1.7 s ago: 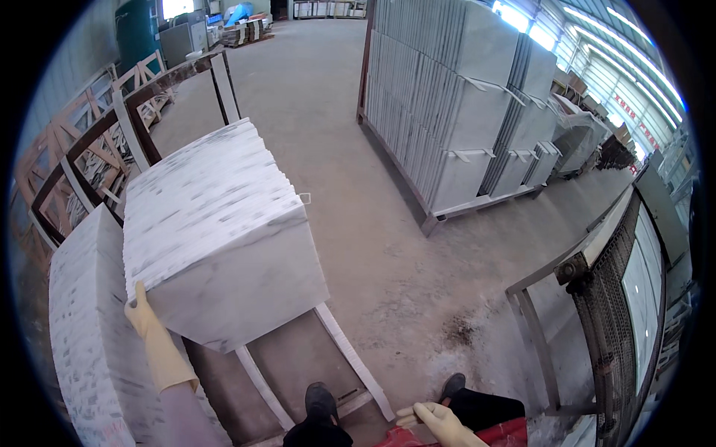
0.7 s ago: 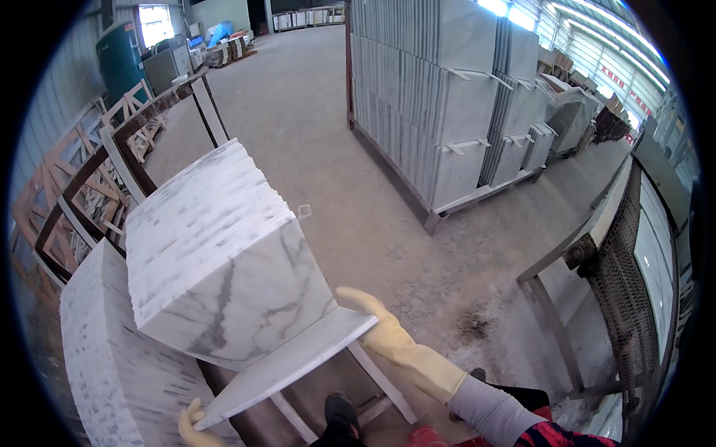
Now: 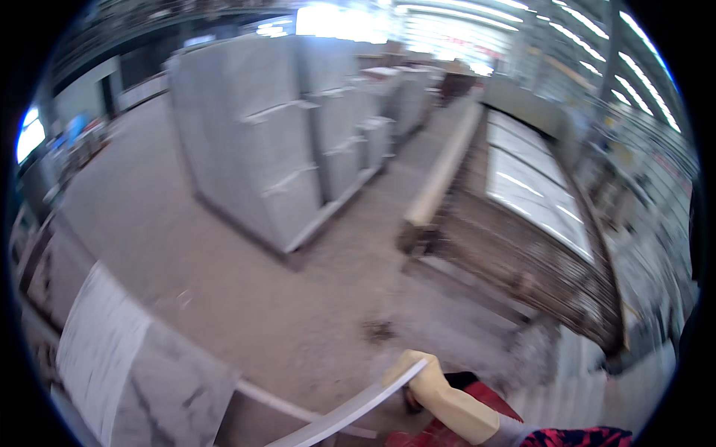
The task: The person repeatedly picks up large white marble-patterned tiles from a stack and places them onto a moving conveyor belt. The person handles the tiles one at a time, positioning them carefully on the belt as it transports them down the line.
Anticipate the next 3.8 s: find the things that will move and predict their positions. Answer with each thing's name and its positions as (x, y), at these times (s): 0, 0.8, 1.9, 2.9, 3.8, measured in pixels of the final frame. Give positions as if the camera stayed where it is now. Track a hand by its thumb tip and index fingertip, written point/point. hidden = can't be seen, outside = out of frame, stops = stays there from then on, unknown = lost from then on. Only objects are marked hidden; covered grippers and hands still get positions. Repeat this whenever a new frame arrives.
large white marble-patterned tile: (352, 419) (550, 337) (533, 295) (520, 310) (541, 307)
left hand: outside (465, 201)/(484, 241) (514, 217)/(488, 218) (502, 302)/(479, 299) (424, 335)/(412, 327)
right hand: (396, 371)/(394, 375) (614, 324)/(618, 314) (603, 263)/(605, 255) (590, 269)/(596, 263) (588, 382)/(578, 375)

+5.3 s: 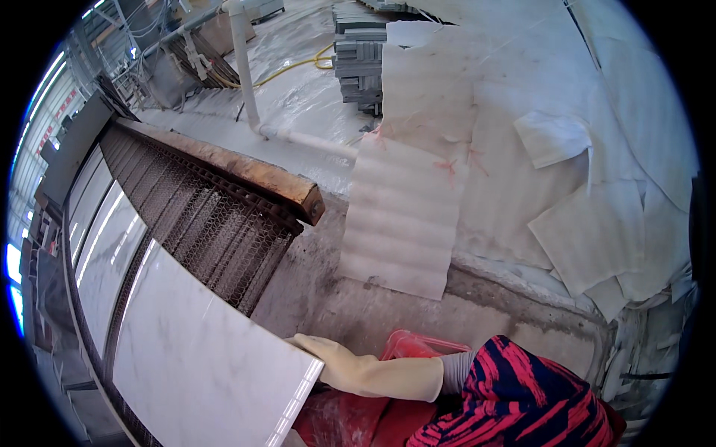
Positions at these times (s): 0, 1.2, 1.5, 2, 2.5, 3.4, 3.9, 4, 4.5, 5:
large white marble-patterned tile: (196, 369) (186, 369) (186, 369) (176, 374) (171, 376) (148, 393) stops
right hand: (300, 372)/(281, 346) outside outside (223, 439)/outside (218, 441)/outside outside (312, 446)/outside (313, 446)/outside outside outside

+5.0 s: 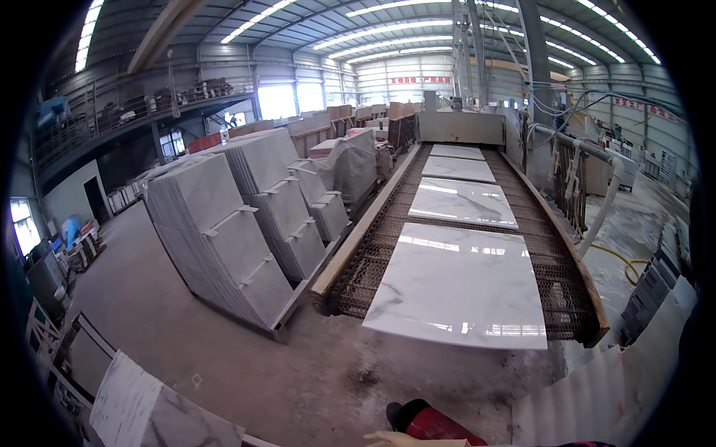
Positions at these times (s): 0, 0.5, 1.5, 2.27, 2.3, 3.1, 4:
left hand: outside outside outside (340, 444)/(333, 434) (340, 444)/(334, 435) outside outside
right hand: (374, 432)/(364, 437) (374, 435)/(365, 439) outside outside outside (372, 433)/(361, 441) (372, 434)/(361, 442)

